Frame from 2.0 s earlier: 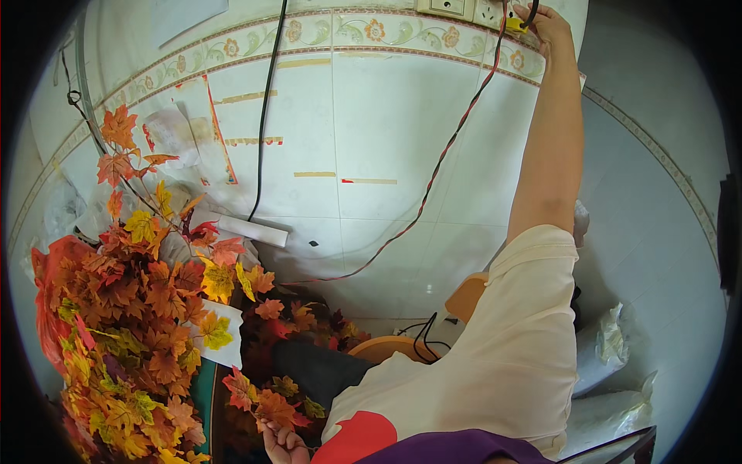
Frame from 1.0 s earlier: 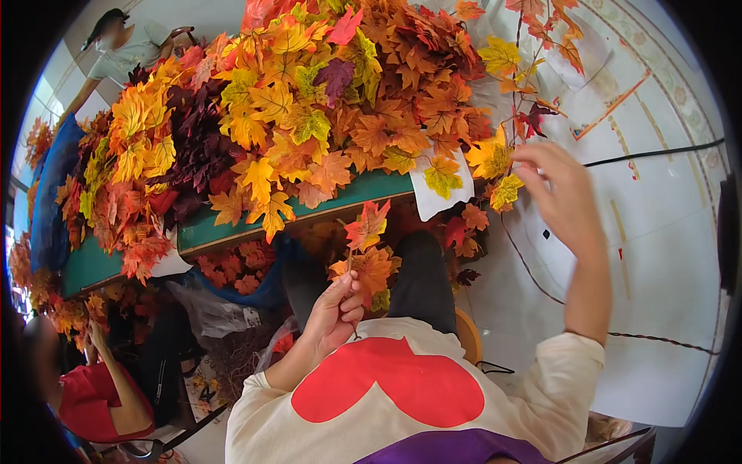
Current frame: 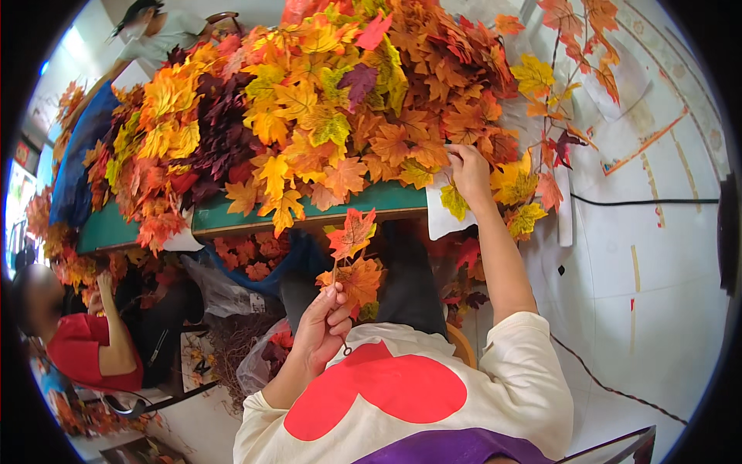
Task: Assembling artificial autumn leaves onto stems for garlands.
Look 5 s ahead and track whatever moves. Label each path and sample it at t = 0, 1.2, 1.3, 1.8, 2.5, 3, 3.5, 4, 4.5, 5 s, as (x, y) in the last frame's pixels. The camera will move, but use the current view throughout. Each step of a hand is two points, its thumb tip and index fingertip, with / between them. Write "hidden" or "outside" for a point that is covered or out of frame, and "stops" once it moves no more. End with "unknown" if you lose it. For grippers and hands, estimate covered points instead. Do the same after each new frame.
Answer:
autumn leaf garland: (356, 273) (352, 263) (355, 263) (348, 255) (339, 258) (340, 259) (345, 257) stops
left hand: (330, 288)/(337, 287) (321, 274)/(330, 270) (323, 273)/(332, 269) (318, 261)/(327, 256) (306, 261)/(317, 256) (304, 263)/(315, 257) (308, 263)/(321, 257) (313, 264)/(323, 259) stops
right hand: (453, 154)/(452, 146) (500, 141)/(498, 136) (506, 123)/(505, 119) (496, 122)/(497, 116) (500, 120)/(496, 112) (498, 111)/(498, 102) (515, 102)/(511, 96) (522, 101)/(520, 93) (510, 118)/(510, 112) (521, 83)/(524, 85)

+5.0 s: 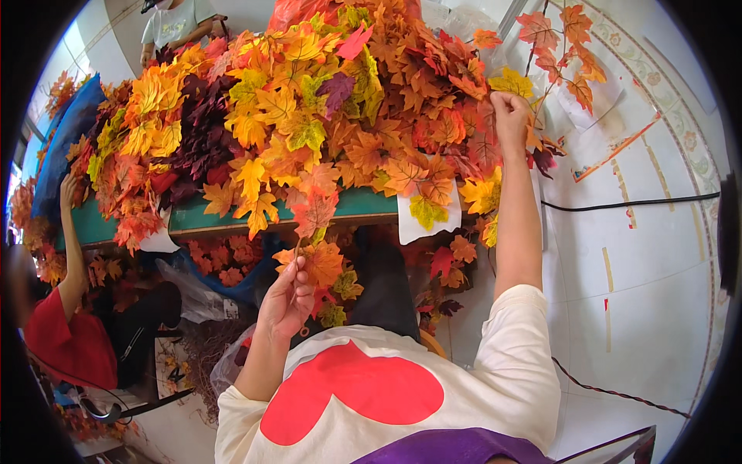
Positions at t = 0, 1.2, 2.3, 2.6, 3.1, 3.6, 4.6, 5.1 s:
autumn leaf garland: (321, 260) (301, 246) (309, 244) (313, 245) (315, 252) (315, 272) (304, 282) (303, 283)
red-orange maple leaf sprig: (480, 116) (346, 299) (352, 298) (344, 306) (359, 280) (317, 260) (273, 274) (273, 277)
left hand: (290, 263)/(300, 259) (309, 267)/(314, 260) (326, 279)/(319, 261) (330, 281)/(323, 262) (330, 282)/(328, 262) (296, 270)/(305, 258) (256, 285)/(275, 272) (256, 288)/(276, 275)
right hand: (496, 95)/(498, 96) (328, 276)/(327, 267) (330, 271)/(334, 270) (332, 276)/(338, 273) (333, 264)/(333, 268) (340, 243)/(334, 249) (348, 247)/(338, 253) (350, 249)/(341, 255)

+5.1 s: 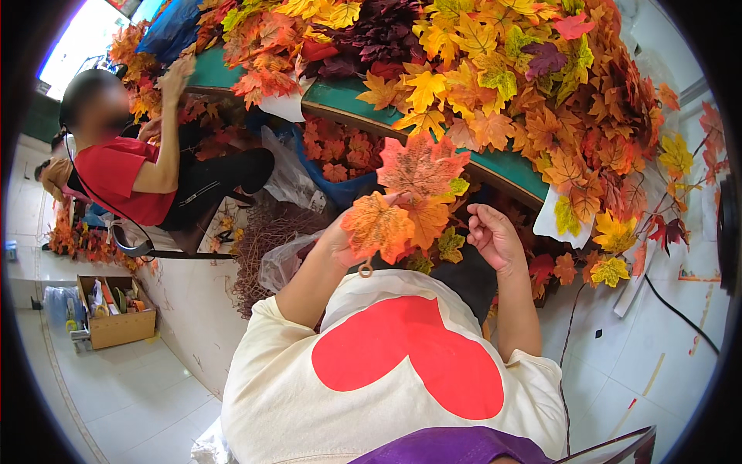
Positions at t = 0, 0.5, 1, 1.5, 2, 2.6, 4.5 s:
autumn leaf garland: (429, 216) (377, 208) (357, 214) (344, 206) (321, 205) (307, 209) hidden
red-orange maple leaf sprig: (401, 194) (293, 198) (274, 204) (209, 200) (154, 207) (153, 212) hidden
left hand: (379, 195)/(405, 193) (282, 203)/(311, 193) (268, 212)/(292, 201) (218, 207)/(239, 185) (164, 217)/(178, 188) (168, 223)/(176, 197) unknown
right hand: (484, 208)/(472, 208) (479, 216)/(469, 215) (467, 220)/(460, 220) (472, 226)/(467, 222) (415, 246)/(422, 219) (414, 231)/(418, 227) unknown

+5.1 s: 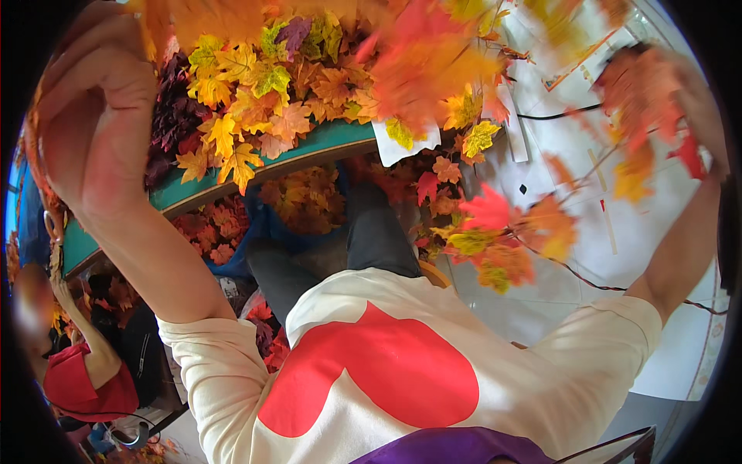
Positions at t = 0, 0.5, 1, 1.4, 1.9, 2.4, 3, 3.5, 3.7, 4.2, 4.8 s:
autumn leaf garland: (556, 162) (471, 155) (492, 159) (545, 120) (505, 55) (487, 41) (481, 36) (489, 45) (504, 49) (503, 46) (483, 44)
red-orange maple leaf sprig: hidden (527, 66) (558, 87) (595, 9) outside outside outside outside outside outside outside

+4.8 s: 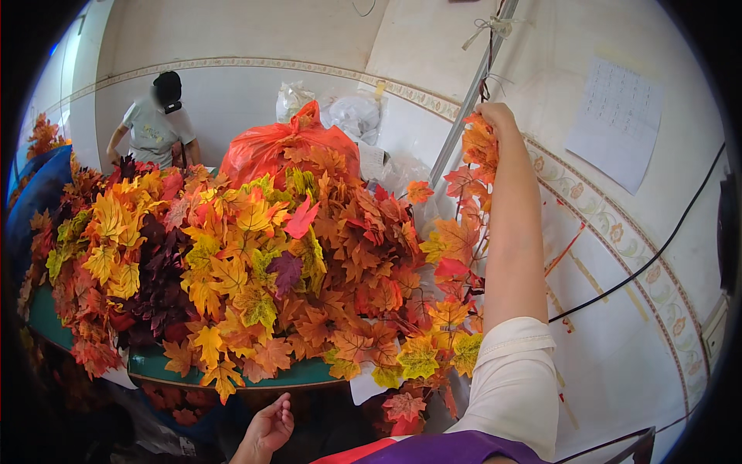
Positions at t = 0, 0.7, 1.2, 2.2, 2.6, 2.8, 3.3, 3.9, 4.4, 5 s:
autumn leaf garland: (457, 276) (408, 363) (366, 422) hidden hidden hidden hidden hidden hidden hidden
left hand: (279, 401)/(285, 395) (246, 420)/(251, 411) outside outside outside unknown

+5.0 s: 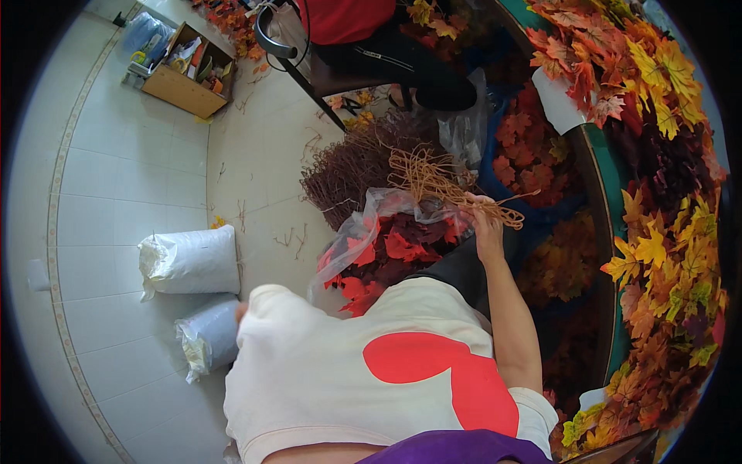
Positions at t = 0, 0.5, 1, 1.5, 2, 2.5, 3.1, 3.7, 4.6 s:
bundle of tan plastic stems: (443, 188) (443, 194) (436, 200) (417, 198) (386, 176) (376, 160) stops
long tan stem with loop ends: hidden hidden hidden (456, 177) (514, 172) (541, 198) (507, 202) (454, 221) (454, 240)
left hand: (263, 245)/(256, 240) (402, 161)/(400, 151) (433, 173)/(432, 169) (415, 166)/(397, 150) (431, 196)/(425, 178) (524, 226)/(524, 205) (506, 196)/(501, 217) (450, 160)/(443, 158) (467, 173)/(467, 173)
right hand: (478, 203)/(473, 197) (460, 221)/(463, 210) (464, 222)/(457, 200) (470, 177)/(465, 180) (558, 169)/(542, 174) (566, 201)/(549, 206) (512, 225)/(500, 233) (462, 213)/(461, 231) (474, 251)/(476, 262)

